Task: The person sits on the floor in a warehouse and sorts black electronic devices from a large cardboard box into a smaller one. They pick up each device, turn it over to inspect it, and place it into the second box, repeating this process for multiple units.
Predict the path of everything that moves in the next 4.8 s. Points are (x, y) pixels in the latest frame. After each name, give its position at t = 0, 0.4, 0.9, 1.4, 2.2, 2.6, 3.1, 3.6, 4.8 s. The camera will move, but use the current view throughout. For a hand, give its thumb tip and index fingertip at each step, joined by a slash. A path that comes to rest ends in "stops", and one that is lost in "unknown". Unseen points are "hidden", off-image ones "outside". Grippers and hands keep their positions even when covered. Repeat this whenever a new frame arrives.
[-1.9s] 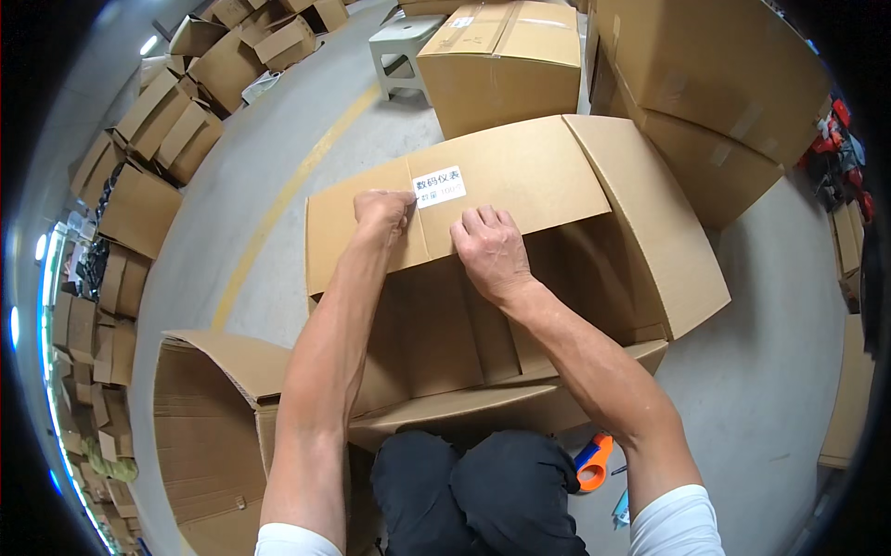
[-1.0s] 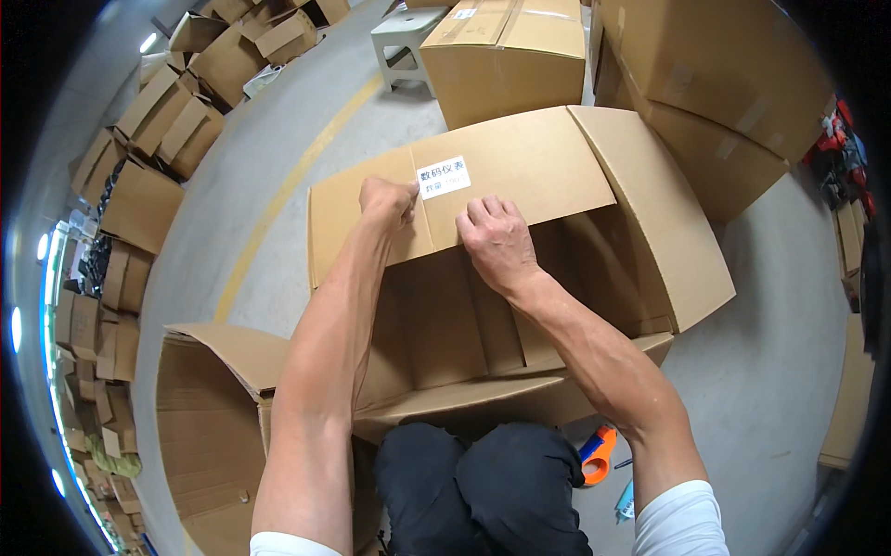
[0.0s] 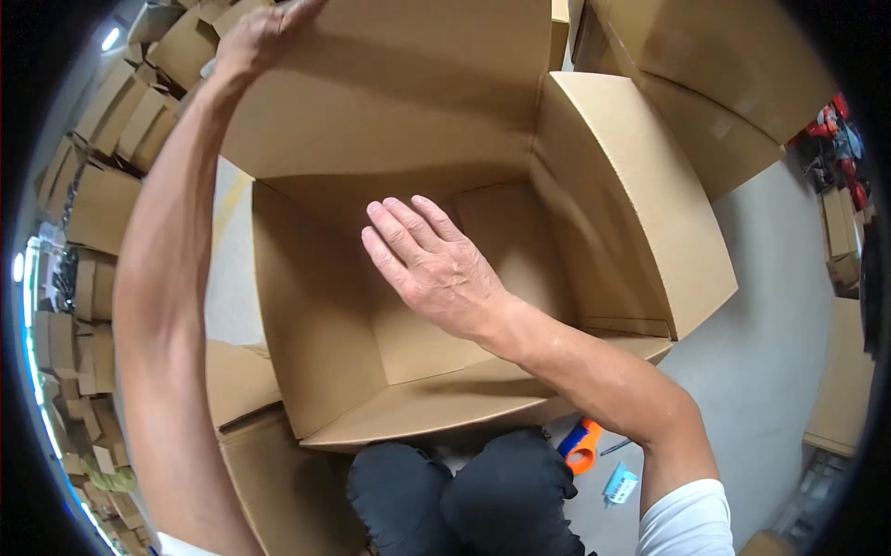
smaller cardboard box with white label: (466, 264) (466, 279) (452, 225) stops
film-wrapped black display unit: hidden hidden outside (441, 555) outside outside outside outside outside
black display unit with cables: hidden hidden hidden (300, 451) (198, 454) (197, 537) outside outside outside
left hand: (317, 9)/(291, 24) (372, 96)/(360, 112) (148, 413)/(153, 393) (290, 441)/(290, 440) (169, 447)/(186, 427) (142, 528)/(165, 484) outside/(176, 520) outside/(239, 535) outside
right hand: (398, 269)/(378, 232) (422, 255)/(405, 226) outside (479, 545)/(492, 512) outside outside outside outside outside

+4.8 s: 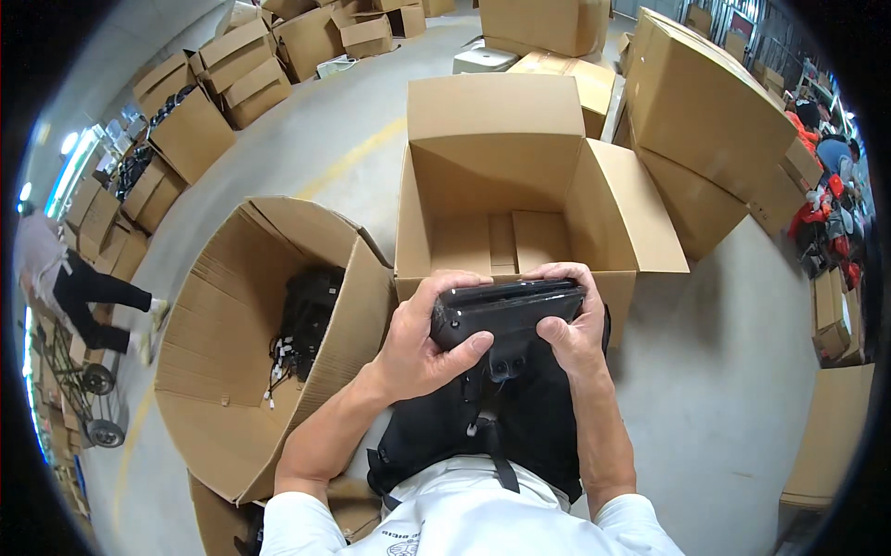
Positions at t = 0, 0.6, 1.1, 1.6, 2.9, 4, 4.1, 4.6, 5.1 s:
film-wrapped black display unit: (508, 288) (502, 285) (461, 247) (474, 189) (403, 234) (403, 234) (403, 234) (403, 234) hidden
black display unit with cables: (507, 317) (503, 313) (487, 272) (484, 188) (411, 234) (411, 234) (411, 234) (411, 234) hidden
pair of black display units: hidden hidden hidden hidden hidden (311, 306) (287, 301) (263, 209) (427, 193)
left hand: (493, 339)/(475, 276) (487, 311)/(471, 280) (488, 255)/(459, 191) (493, 230)/(487, 223) (500, 172)/(504, 174) (314, 312)/(299, 297) (296, 313)/(288, 304) (236, 220)/(251, 202) (396, 187)/(398, 184)
right hand: (540, 328)/(548, 274) (537, 314)/(540, 285) (514, 321)/(525, 259) (498, 190)/(493, 207) (497, 295)/(489, 283) (527, 342)/(515, 324) (526, 339)/(509, 321) (368, 200)/(362, 184) (465, 181)/(442, 193)

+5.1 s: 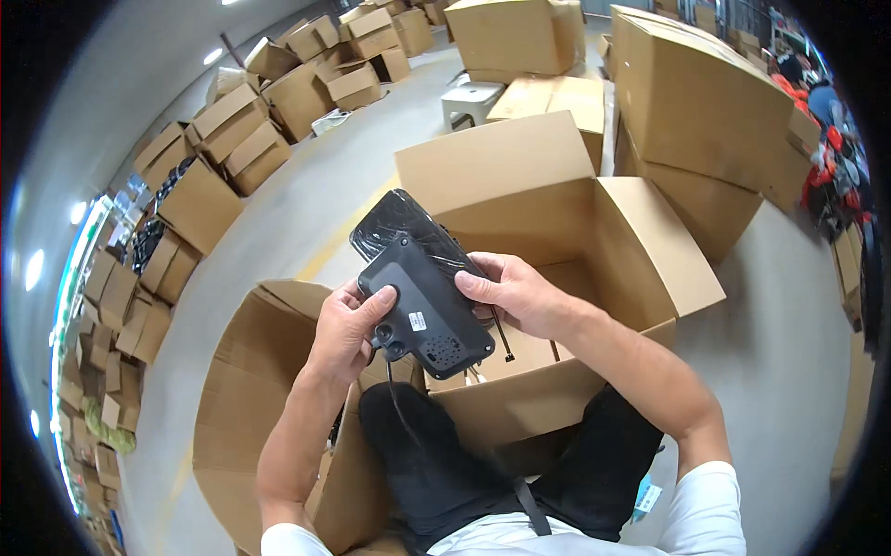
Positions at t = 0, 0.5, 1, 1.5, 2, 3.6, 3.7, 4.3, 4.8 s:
pair of black display units: (425, 285) (483, 351) (426, 294) (415, 308) (437, 302) hidden hidden hidden hidden
left hand: (391, 285)/(395, 275) (480, 347)/(480, 321) (346, 278)/(373, 267) (353, 294)/(380, 286) (398, 299)/(400, 282) (406, 234)/(404, 228) (388, 240)/(387, 233) (410, 450)/(387, 433) (386, 432)/(378, 421)
right hand: (460, 272)/(441, 280) (485, 294)/(479, 284) (476, 276)/(467, 270) (422, 334)/(451, 282) (459, 295)/(461, 284) (515, 309)/(520, 304) (519, 313)/(523, 308) (513, 370)/(527, 367) (525, 370)/(532, 363)

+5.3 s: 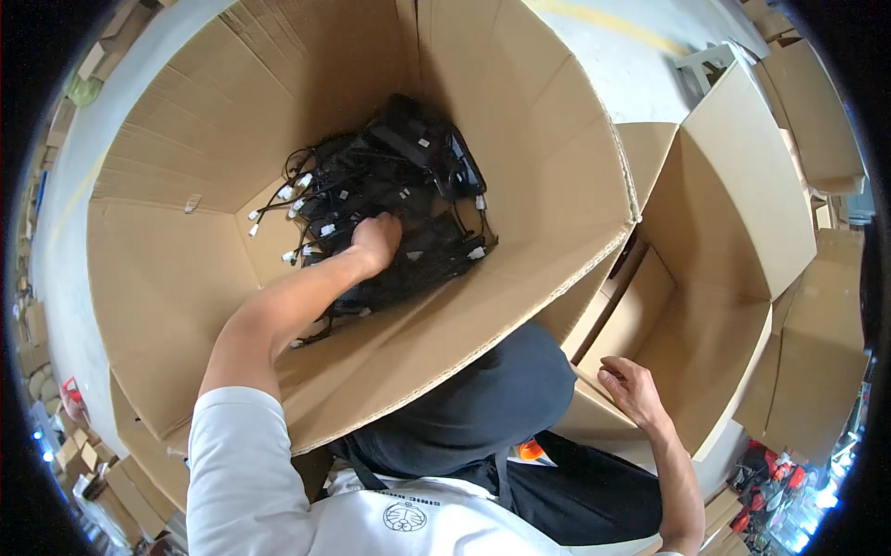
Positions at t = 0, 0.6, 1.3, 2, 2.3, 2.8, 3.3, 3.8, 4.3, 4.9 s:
black display unit with white sticker: hidden hidden (481, 354) (831, 337) (705, 501) (722, 464) (742, 434) (729, 418) (689, 426) (680, 438)
film-wrapped black display unit: hidden hidden (516, 146) (544, 175) (507, 60) (762, 434) (789, 396) (763, 391) (717, 397) (699, 420)
left hand: (385, 244)/(387, 230) (348, 240)/(341, 225) (457, 149)/(453, 132) (462, 118)/(469, 95) (456, 23)/outside (698, 475)/(727, 339) (733, 466)/(752, 355) (743, 419)/(731, 314) (668, 452)/(719, 365) (654, 463)/(719, 412)
right hand: (603, 375)/(606, 363) (615, 380)/(619, 367) (593, 362)/(633, 196) unknown

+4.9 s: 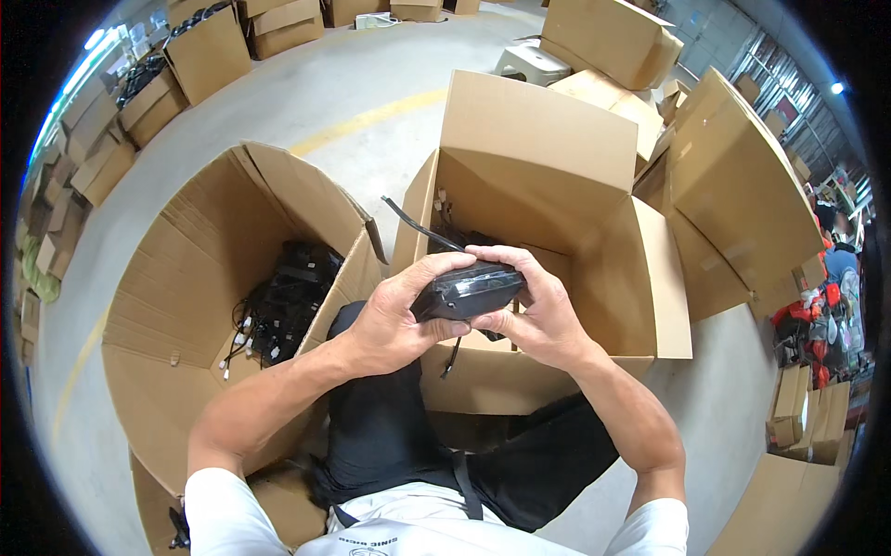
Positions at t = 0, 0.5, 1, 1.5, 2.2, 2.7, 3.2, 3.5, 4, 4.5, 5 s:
black display unit with white sticker: (466, 297) (458, 325) (450, 314) (433, 293) outside hidden hidden hidden hidden hidden hidden
film-wrapped black display unit: (466, 275) (430, 286) (497, 272) (504, 271) (508, 254) (526, 255) (526, 263) (486, 274) (531, 230) (559, 187) (582, 234)
black display unit with cables: hidden hidden hidden hidden hidden hidden (293, 259) (303, 257) (264, 198) (499, 208) (573, 266)
left hand: (471, 330)/(473, 258) (466, 298)/(464, 263) (454, 278)/(453, 261) (444, 287)/(416, 247) outside (243, 309)/(238, 303) (308, 261)/(296, 263) (313, 258)/(307, 259) (267, 220)/(263, 212) (490, 234)/(479, 162) (581, 271)/(549, 188)
right hand: (474, 325)/(480, 252) (506, 286)/(482, 274) (486, 296)/(463, 295) (505, 263)/(487, 264) (538, 228)/(521, 235) (558, 240)/(545, 241) (562, 253)/(552, 251) (517, 263)/(508, 257) (563, 229)/(552, 220) (572, 219)/(537, 189) (639, 268)/(611, 234)

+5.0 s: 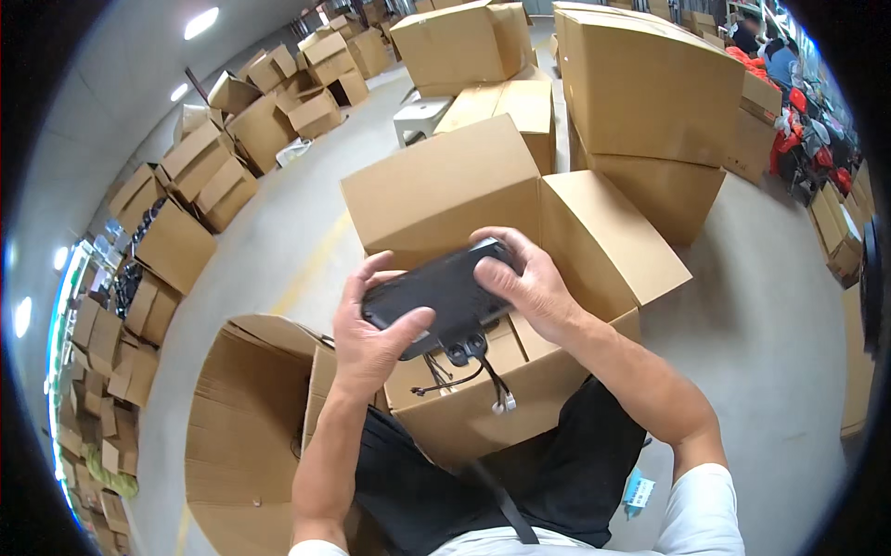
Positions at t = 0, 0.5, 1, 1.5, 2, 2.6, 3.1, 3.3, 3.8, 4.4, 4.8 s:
film-wrapped black display unit: (439, 267) (439, 278) (343, 309) (340, 336) (360, 232) (483, 281) (476, 288) (478, 288) (468, 305) stops
black display unit with cables: (439, 299) (448, 304) (371, 294) (375, 335) (374, 243) (494, 277) (488, 285) (489, 285) (481, 297) stops
left hand: (426, 305)/(384, 256) (467, 321)/(440, 290) (409, 306)/(419, 291) (459, 365)/(458, 326) (399, 264)/(415, 238) (379, 265)/(397, 268) (390, 268)/(406, 273) (398, 266)/(413, 270) (446, 263)/(457, 266) (288, 399)/(293, 405) (338, 469)/(327, 461)
right hand: (474, 269)/(470, 247) (494, 298)/(507, 267) (470, 318)/(465, 281) (459, 348)/(456, 295) (450, 210)/(443, 204) (517, 285)/(518, 289) (507, 303)/(507, 308) (506, 305)/(504, 310) (516, 310)/(529, 307) (460, 424)/(458, 397) (465, 422)/(464, 397)

